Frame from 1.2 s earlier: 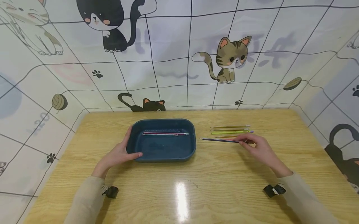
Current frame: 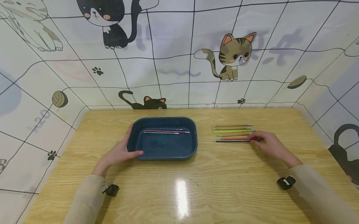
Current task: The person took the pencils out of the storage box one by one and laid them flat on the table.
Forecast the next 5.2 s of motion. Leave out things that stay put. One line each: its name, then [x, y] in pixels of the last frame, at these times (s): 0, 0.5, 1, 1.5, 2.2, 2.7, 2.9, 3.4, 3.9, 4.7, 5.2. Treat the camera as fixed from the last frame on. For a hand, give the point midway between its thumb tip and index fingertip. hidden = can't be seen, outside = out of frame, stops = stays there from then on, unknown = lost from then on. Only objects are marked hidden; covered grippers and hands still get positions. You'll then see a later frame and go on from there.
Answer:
right hand: [252, 141] [251, 142] [251, 141] [250, 142] [256, 135] [251, 130] [245, 129] [226, 133] [214, 133] [194, 130] [181, 133]

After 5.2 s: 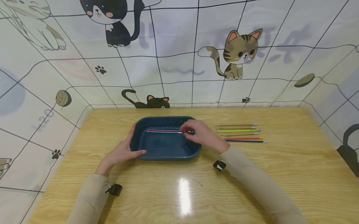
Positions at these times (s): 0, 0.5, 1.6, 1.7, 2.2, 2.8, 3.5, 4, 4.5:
red pencil: [170, 131] [170, 131] [169, 133] [169, 133] [168, 135] [165, 132] [166, 129] [174, 129] [186, 133]
right hand: [184, 133] [176, 132] [176, 135] [176, 135] [174, 137] [172, 134] [175, 133] [185, 134] [198, 137]

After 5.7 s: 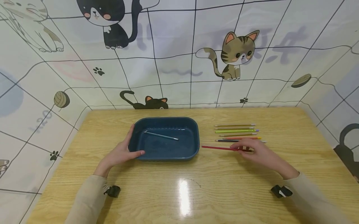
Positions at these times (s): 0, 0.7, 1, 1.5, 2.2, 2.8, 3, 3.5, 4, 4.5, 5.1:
red pencil: [227, 149] [239, 148] [240, 147] stops
right hand: [238, 151] [248, 149] [249, 148] [249, 146] [251, 143] [243, 138] [237, 139] [221, 136] [203, 133] [187, 135] [172, 138]

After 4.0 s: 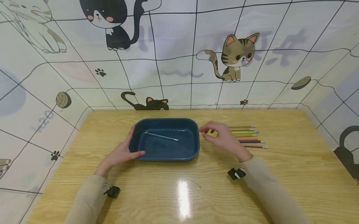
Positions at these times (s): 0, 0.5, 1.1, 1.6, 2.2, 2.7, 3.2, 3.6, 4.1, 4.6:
light blue pencil: [162, 136] [162, 136] [162, 136] [162, 136] [162, 136] [161, 138] [162, 139] [161, 136] [159, 135] [167, 131]
right hand: [204, 134] [188, 136] [173, 138] [169, 138] [170, 138] [171, 140] [170, 142] [169, 140] [171, 138] [180, 136]

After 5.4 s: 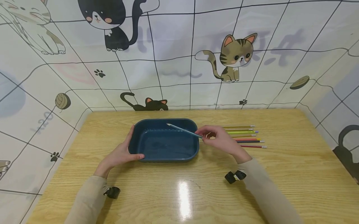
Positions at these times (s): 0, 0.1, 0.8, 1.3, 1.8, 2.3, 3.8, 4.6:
light blue pencil: [190, 133] [192, 133] [210, 138] [223, 141] [234, 144] [238, 147] stops
right hand: [201, 136] [203, 137] [220, 139] [232, 142] [243, 146] [251, 148] [256, 147] [262, 143]

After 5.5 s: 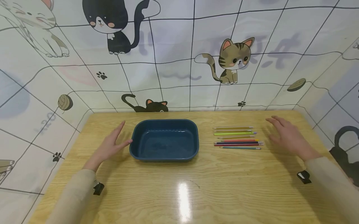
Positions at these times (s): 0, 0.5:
left hand: [130, 131] [124, 126]
right hand: [270, 128] [260, 123]

